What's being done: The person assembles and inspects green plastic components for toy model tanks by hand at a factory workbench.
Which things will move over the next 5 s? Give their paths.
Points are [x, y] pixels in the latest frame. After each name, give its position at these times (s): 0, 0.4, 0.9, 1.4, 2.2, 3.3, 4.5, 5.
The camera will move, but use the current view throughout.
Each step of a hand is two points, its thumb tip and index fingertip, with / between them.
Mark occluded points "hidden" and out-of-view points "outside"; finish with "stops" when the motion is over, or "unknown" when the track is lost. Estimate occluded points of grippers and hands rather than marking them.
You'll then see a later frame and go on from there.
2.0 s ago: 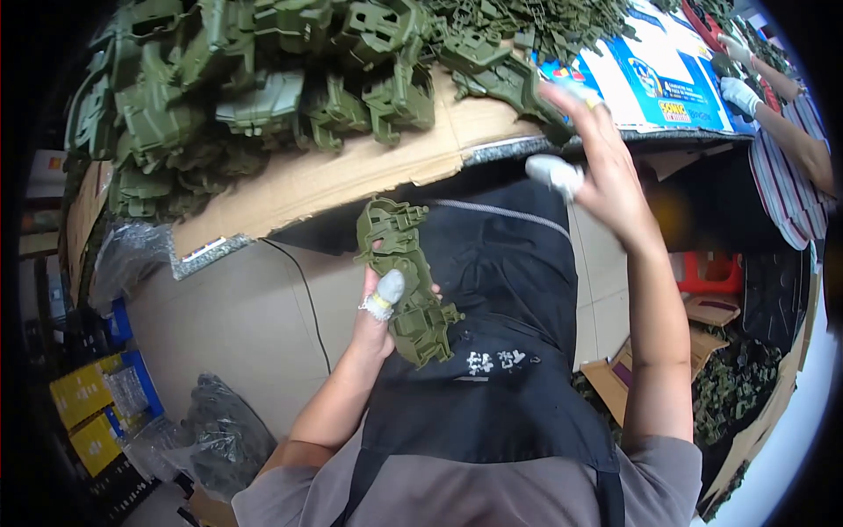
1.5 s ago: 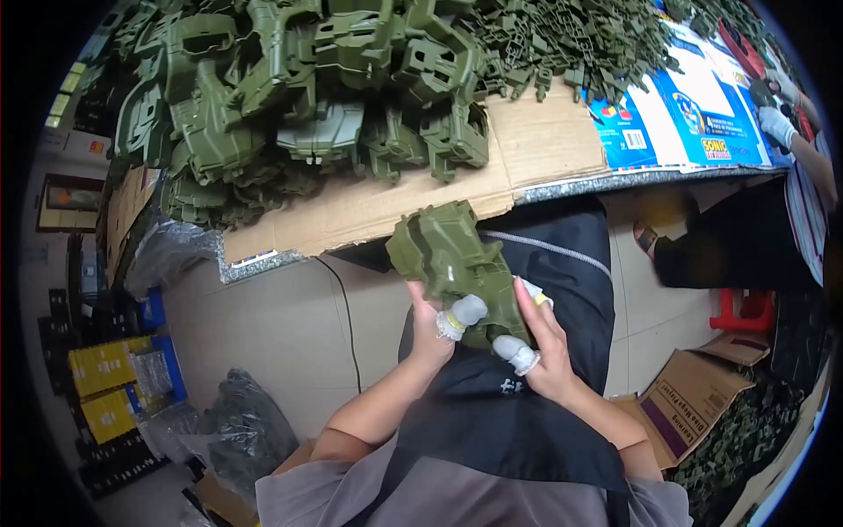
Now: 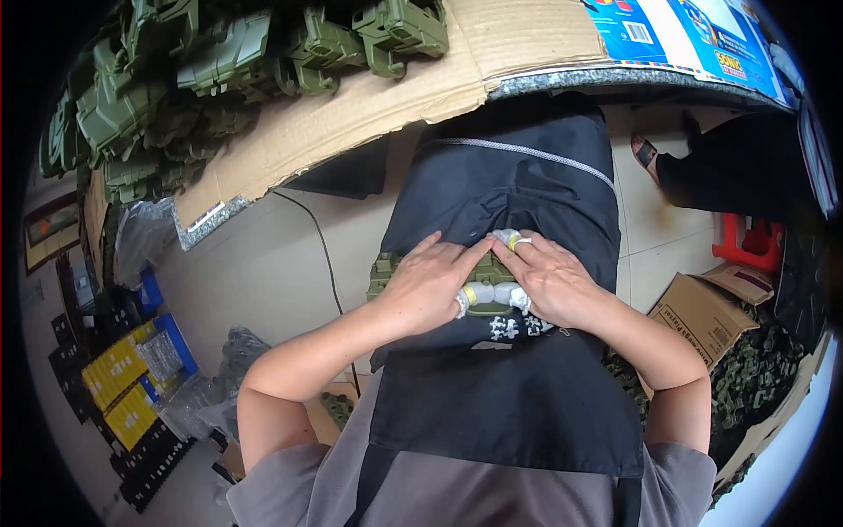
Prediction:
green plastic hull half with pegs: [454, 287] [451, 286] [450, 284] [456, 272] [506, 236] outside hidden hidden
green plastic hull cover half: [454, 271] [451, 271] [446, 270] [450, 262] [523, 225] hidden hidden hidden
green plastic hull half with pegs: hidden hidden hidden hidden hidden hidden [307, 92] [338, 166]
green plastic hull cover half: hidden hidden hidden hidden hidden hidden [389, 83] [621, 58]
left hand: [450, 288]/[487, 235] [451, 287]/[482, 231] [461, 293]/[482, 229] [427, 301]/[418, 231] [504, 275]/[498, 181] [496, 202]/[483, 132] [417, 196]/[317, 121] [336, 202]/[395, 164]
right hand: [525, 283]/[500, 238] [528, 281]/[496, 244] [522, 283]/[492, 247] [439, 291]/[409, 230] [537, 256]/[523, 163] unknown

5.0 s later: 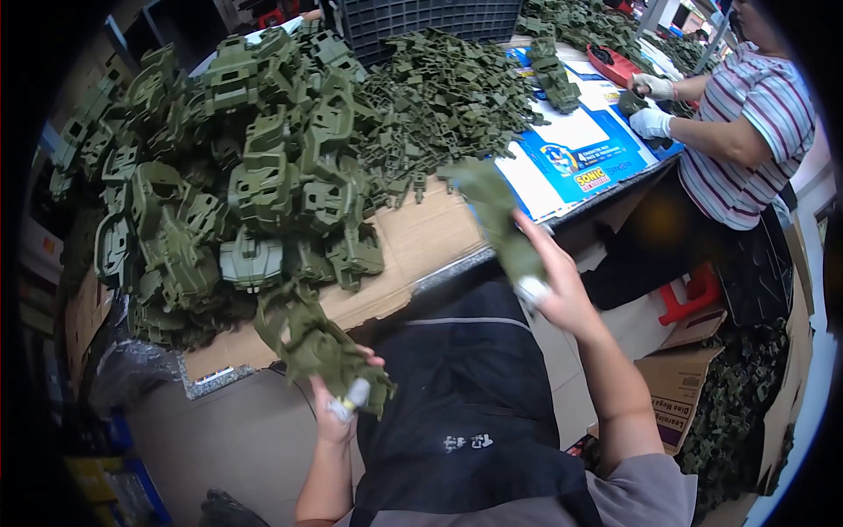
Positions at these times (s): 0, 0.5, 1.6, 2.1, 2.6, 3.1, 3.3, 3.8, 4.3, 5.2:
green plastic hull half with pegs: [323, 348] [377, 384] [406, 420] [406, 428] [397, 416] [400, 419] [405, 419] [412, 422] [404, 425] [386, 402]
green plastic hull cover half: [501, 227] [487, 338] [487, 338] [487, 338] [487, 338] [487, 338] [487, 338] [487, 338] [487, 338] [499, 333]
small green plastic fitting: hidden hidden [454, 370] [435, 396] [419, 376] [410, 372] [415, 374] [422, 378] [413, 379] [395, 351]
small green plastic fitting: hidden hidden hidden hidden hidden hidden [429, 415] [428, 440] [422, 442] [418, 430]
left hand: [324, 371]/[358, 345] [355, 388]/[380, 357] [408, 402]/[421, 384] [420, 432]/[423, 394] [403, 414]/[400, 378] [375, 400]/[401, 393] [390, 402]/[405, 393] [405, 398]/[411, 391] [386, 406]/[408, 403] [363, 386]/[379, 373]
right hand: [502, 285]/[501, 215] [546, 134]/[544, 107] [478, 391]/[463, 379] [470, 402]/[440, 396] [450, 376]/[424, 368] [499, 195]/[482, 174] [478, 402]/[447, 399] [458, 441]/[441, 442] [454, 449]/[431, 448] [505, 340]/[492, 342]

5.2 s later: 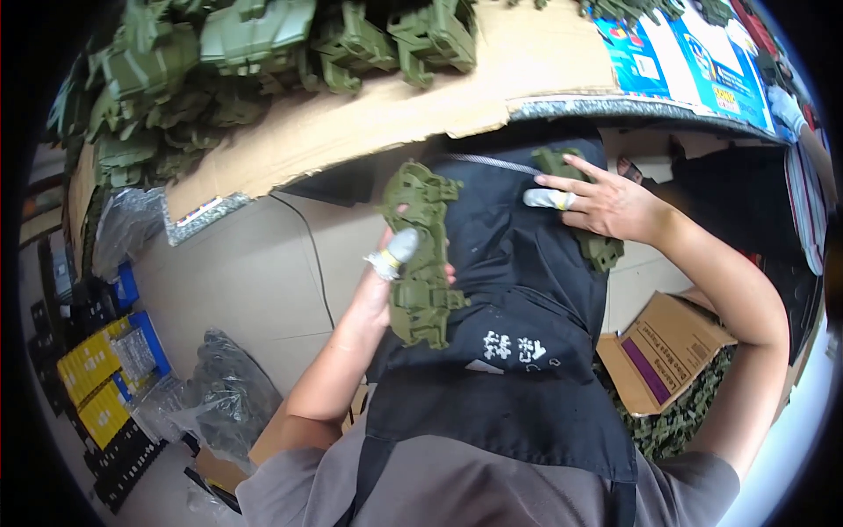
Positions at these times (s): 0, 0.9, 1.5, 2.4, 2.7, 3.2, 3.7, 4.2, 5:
green plastic hull half with pegs: [420, 256] [416, 258] [371, 245] [369, 241] [383, 246] [382, 261] [449, 306] [444, 306] [463, 295]
green plastic hull cover half: [580, 208] [435, 245] [384, 230] [394, 225] [413, 238] [398, 247] [452, 291] [446, 292] [471, 280]
left hand: [396, 230]/[416, 214] [446, 279]/[405, 219] [364, 248]/[349, 214] [398, 237]/[322, 190] [424, 259]/[347, 181] [382, 252]/[385, 213] [450, 312]/[485, 252] [453, 318]/[481, 252] [430, 308]/[442, 235]
right hand: [584, 220]/[566, 215] [483, 259]/[478, 233] [446, 333]/[462, 226] [448, 327]/[448, 247] [454, 318]/[475, 221] [468, 309]/[443, 244] [520, 307]/[494, 259] [501, 308]/[486, 270] [470, 302]/[431, 228]

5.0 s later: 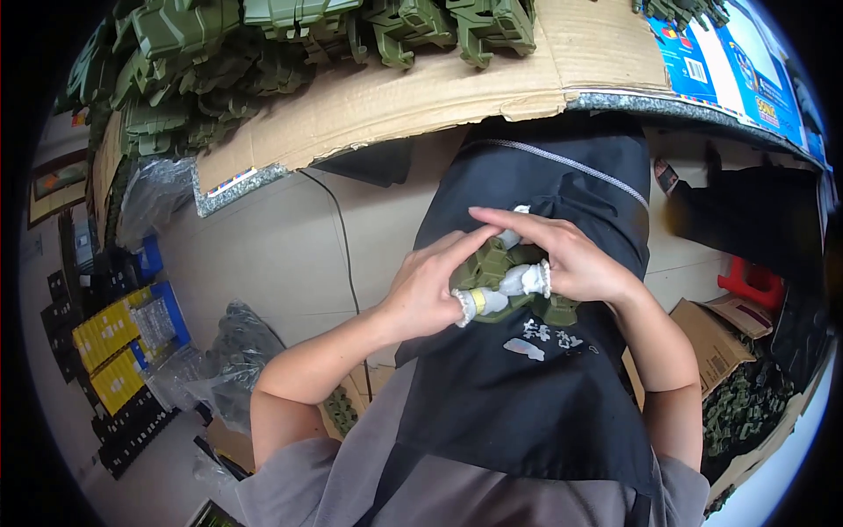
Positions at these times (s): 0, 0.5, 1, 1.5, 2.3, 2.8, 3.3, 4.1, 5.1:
green plastic hull half with pegs: [507, 282] [545, 237] [584, 256] [773, 92] hidden hidden hidden hidden hidden
green plastic hull cover half: [516, 267] [572, 232] [604, 232] [783, 96] hidden hidden hidden hidden hidden
green plastic hull half with pegs: hidden outside outside outside hidden [553, 177] [417, 194] [445, 270] [458, 288]
green plastic hull cover half: hidden outside outside outside hidden [593, 185] [548, 216] stops
small green plastic fitting: hidden hidden hidden hidden hidden hidden hidden [518, 234] [497, 248]
left hand: [469, 293]/[488, 220] [551, 270]/[514, 163] [523, 306]/[510, 156] [551, 208]/[539, 105] [517, 177]/[489, 102] [565, 260]/[497, 139] [384, 196]/[452, 187] [445, 255]/[460, 222] [473, 308]/[479, 242]
right hand: [511, 290]/[479, 212] [579, 250]/[604, 154] [637, 295]/[667, 212] [785, 124]/[802, 128] unknown

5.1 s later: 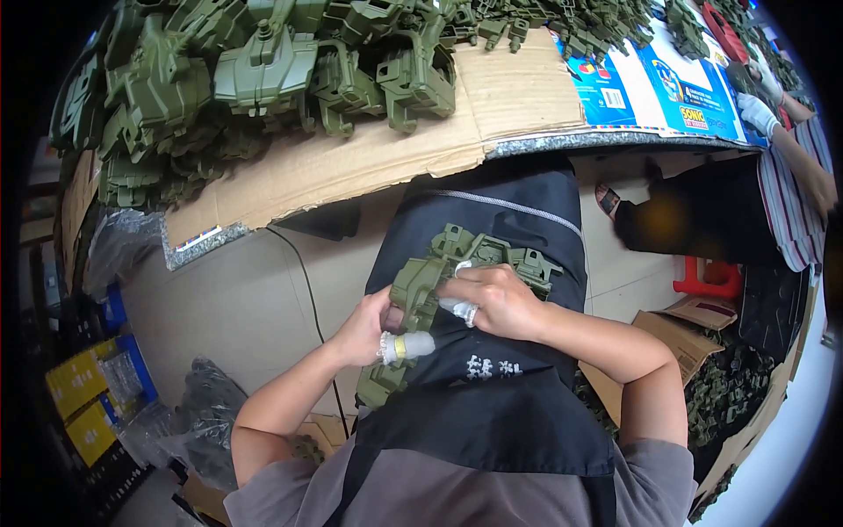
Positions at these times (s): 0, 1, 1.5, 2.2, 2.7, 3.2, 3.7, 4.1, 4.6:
green plastic hull half with pegs: [406, 329] [402, 322] [405, 323] [381, 309] [377, 288] [366, 290] [428, 325] [425, 328] [427, 311]
green plastic hull cover half: [494, 258] [494, 258] [494, 258] [474, 259] [408, 275] [377, 277] [428, 314] [426, 317] [428, 297]
small green plastic fitting: [437, 290] [417, 265] [426, 270] [389, 246] hidden hidden hidden hidden hidden
small green plastic fitting: hidden [428, 364] [430, 352] [425, 336] hidden hidden hidden hidden hidden
left hand: [422, 347]/[421, 287] [387, 294]/[409, 287] [401, 295]/[411, 282] [364, 293]/[387, 276] [416, 303]/[360, 256] [383, 302]/[358, 260] [434, 333]/[461, 273] [426, 333]/[463, 281] [420, 344]/[397, 275]
right hand: [474, 301]/[439, 289] [466, 355]/[430, 349] [459, 352]/[445, 351] [514, 298]/[487, 253] [457, 337]/[461, 274] [451, 330]/[440, 270] [489, 326]/[464, 282] [489, 326]/[463, 295] [457, 317]/[439, 260]

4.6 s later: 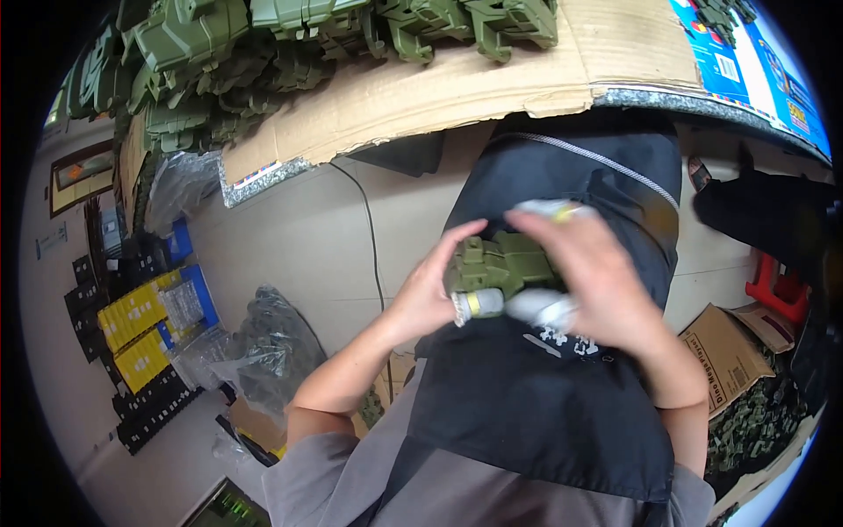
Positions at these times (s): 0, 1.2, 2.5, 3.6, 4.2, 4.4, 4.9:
green plastic hull half with pegs: [507, 273] [665, 327] hidden hidden hidden hidden hidden
green plastic hull cover half: [510, 256] [662, 298] hidden hidden hidden hidden hidden
green plastic hull half with pegs: hidden hidden hidden [555, 289] [531, 191] [476, 194] [477, 210]
green plastic hull cover half: hidden hidden hidden [548, 245] [551, 179] [636, 143] [626, 39]
left hand: [491, 303]/[477, 222] [563, 306]/[596, 203] unknown
right hand: [538, 281]/[528, 213] [652, 292]/[655, 196] unknown

